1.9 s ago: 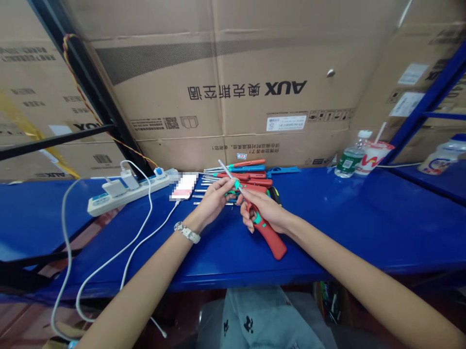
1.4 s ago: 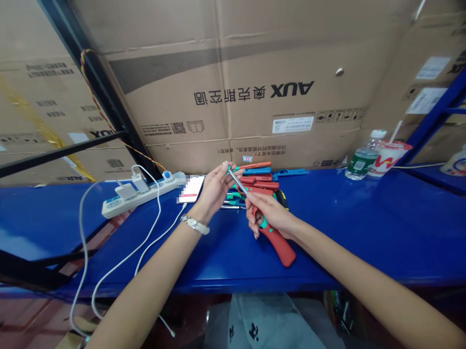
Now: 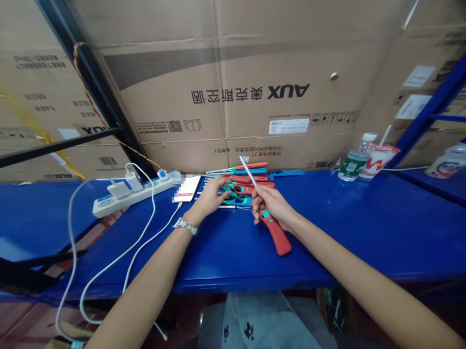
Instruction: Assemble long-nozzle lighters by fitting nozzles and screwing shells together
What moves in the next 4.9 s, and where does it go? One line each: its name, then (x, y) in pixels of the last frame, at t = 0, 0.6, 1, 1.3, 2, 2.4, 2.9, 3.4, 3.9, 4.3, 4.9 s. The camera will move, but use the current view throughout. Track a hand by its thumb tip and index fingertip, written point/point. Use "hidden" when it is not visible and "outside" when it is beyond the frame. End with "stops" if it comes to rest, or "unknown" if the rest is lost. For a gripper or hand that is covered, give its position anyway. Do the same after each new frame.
red long-nozzle lighter: (269, 219) (259, 206) (253, 197) (254, 193) (251, 184) (247, 176) (248, 181) (249, 183) (244, 185) (246, 181) (247, 182)
left hand: (235, 190)/(235, 184) (263, 199)/(261, 192) (250, 185)/(248, 185) (248, 182)/(247, 182) (247, 167)/(247, 168) (239, 170)/(236, 173) (236, 173)/(236, 176) (238, 172)/(236, 176) (232, 164)/(235, 171) (240, 172)/(239, 172) (238, 180)/(244, 181)
right hand: (251, 184)/(254, 196) (252, 183)/(246, 182) (249, 197)/(246, 183) (248, 191)/(246, 185) (249, 174)/(246, 178) (243, 175)/(243, 175) (244, 168)/(238, 171) (245, 173)/(237, 168) (244, 170)/(236, 170) (245, 176)/(237, 168) (243, 173)/(239, 175)

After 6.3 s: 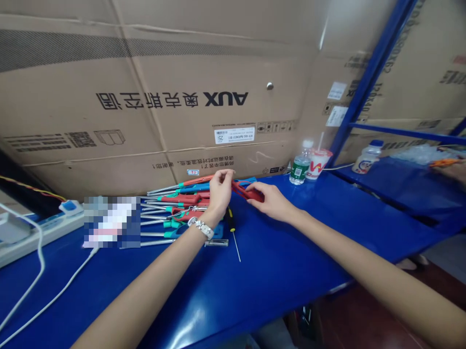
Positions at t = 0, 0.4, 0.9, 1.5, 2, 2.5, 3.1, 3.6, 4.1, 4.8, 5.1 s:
blue long-nozzle lighter: (178, 234) (178, 234) (178, 234) (178, 234) (178, 234) (186, 236) (183, 271) (188, 271) (188, 271) (188, 271) (192, 265)
black and yellow screwdriver: (232, 227) (232, 227) (232, 227) (232, 227) (232, 227) (232, 227) (232, 227) (232, 227) (236, 223) (242, 219) (245, 219)
thin metal rod with clear handle: (210, 243) (210, 243) (210, 243) (210, 243) (210, 243) (210, 243) (197, 248) (199, 234) (198, 231) (202, 230) (202, 230)
left hand: (230, 169)/(232, 175) (228, 188)/(235, 188) (238, 186)/(238, 188) (230, 191)/(233, 189) (177, 231)/(182, 232) (176, 237)/(182, 225) (175, 276)/(181, 273) (162, 252)/(168, 247) (170, 241)/(172, 239) (188, 246)/(190, 242) (220, 276)/(217, 258)
right hand: (247, 202)/(242, 195) (252, 192)/(244, 189) (256, 188)/(249, 185) (253, 196)/(244, 184) (212, 225)/(213, 223) (207, 235)/(213, 229) (209, 264)/(208, 256) (211, 235)/(210, 234) (210, 232)/(204, 225) (233, 224)/(237, 218) (238, 220)/(243, 209)

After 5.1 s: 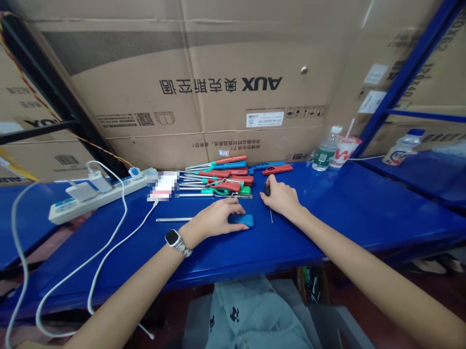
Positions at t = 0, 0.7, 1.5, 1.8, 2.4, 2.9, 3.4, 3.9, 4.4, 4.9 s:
blue long-nozzle lighter: (226, 221) (219, 220) (216, 218) (216, 217) (215, 218) (209, 225) stops
black and yellow screwdriver: (268, 194) (237, 174) (238, 178) (238, 181) (233, 179) (233, 179) (232, 180) (228, 182) (232, 179) (230, 176)
left hand: (250, 228)/(246, 218) (241, 222)/(238, 212) (235, 219)/(232, 212) (234, 219)/(232, 212) (235, 219)/(233, 212) (241, 174)/(239, 170) (238, 169)/(242, 169) (239, 169)/(242, 164) (239, 168)/(240, 169) (242, 168)/(235, 166)
right hand: (262, 194)/(266, 185) (235, 176)/(239, 159) (232, 188)/(237, 177) (228, 190)/(235, 189) (227, 192)/(233, 193) (228, 193)/(231, 195) (225, 191)/(231, 192) (221, 193)/(231, 194) (223, 188)/(231, 190) (223, 187)/(236, 188)

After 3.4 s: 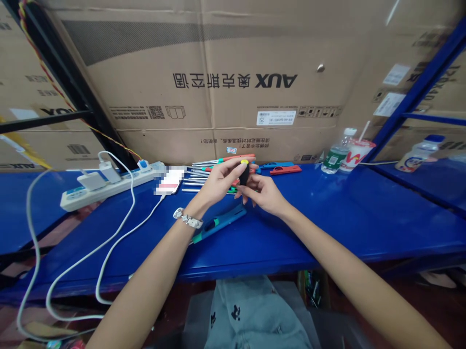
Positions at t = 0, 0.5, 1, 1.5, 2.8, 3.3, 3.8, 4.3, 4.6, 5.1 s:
left hand: (250, 165)/(254, 166) (252, 166)/(254, 161) (252, 165)/(251, 166) (254, 165)/(247, 162) (257, 166)/(246, 167) (255, 167)/(243, 165) (255, 168)/(249, 163) (253, 166)/(250, 161) (254, 169)/(239, 165) (253, 168)/(239, 163)

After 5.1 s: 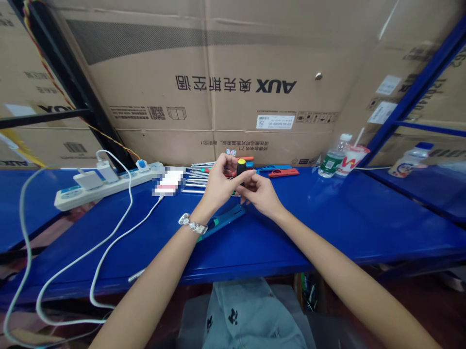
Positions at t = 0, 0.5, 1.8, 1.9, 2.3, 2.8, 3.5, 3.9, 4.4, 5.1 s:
blue long-nozzle lighter: (218, 221) (218, 221) (218, 221) (218, 221) (219, 222) (219, 222) (219, 215) (255, 211) (247, 224) (247, 222)
black and yellow screwdriver: (242, 173) (239, 172) (248, 172) (254, 169) (266, 192) (264, 199) (261, 193) stops
green nozzle collar: hidden hidden (198, 236) (198, 236) hidden hidden hidden (266, 232) (253, 248) (252, 247)
left hand: (253, 170)/(240, 165) (249, 169)/(239, 163) (242, 164)/(236, 166) (238, 167)/(234, 173) (244, 204)/(243, 205) (243, 203)/(241, 205) (247, 188)/(246, 192) (236, 172)/(234, 180) (238, 188)/(235, 196) (238, 190)/(235, 198)
right hand: (233, 186)/(239, 186) (235, 186)/(243, 189) (237, 183)/(241, 185) (243, 179)/(245, 182) (262, 192)/(270, 204) (259, 197)/(267, 206) (241, 197)/(241, 194) (240, 172)/(240, 182) (236, 181)/(239, 188) (236, 182)/(239, 190)

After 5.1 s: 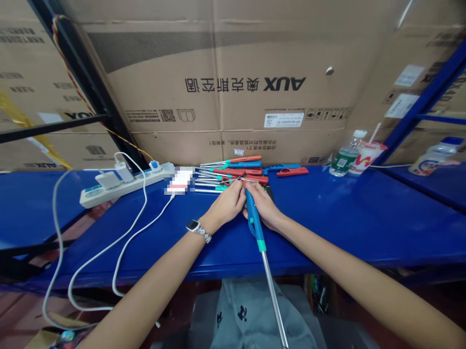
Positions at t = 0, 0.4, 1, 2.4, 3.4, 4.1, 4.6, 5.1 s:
blue long-nozzle lighter: (256, 221) (256, 220) (262, 213) (251, 209) (259, 214) (260, 223) (257, 231) (263, 218)
green nozzle collar: (261, 245) (263, 245) (265, 233) (235, 189) hidden (221, 172) (217, 171) (219, 192)
left hand: (246, 190)/(244, 197) (245, 188)/(243, 195) (231, 188)/(227, 195) (233, 170)/(234, 184) (245, 179)/(246, 190) (223, 164)/(223, 170) (210, 152)/(217, 165) (222, 194)/(227, 188)
right hand: (244, 181)/(247, 189) (244, 181)/(247, 188) (256, 173)/(259, 183) (235, 195)/(237, 203) (238, 186)/(240, 198) (236, 193)/(239, 204) (231, 196)/(236, 206) (244, 186)/(245, 194)

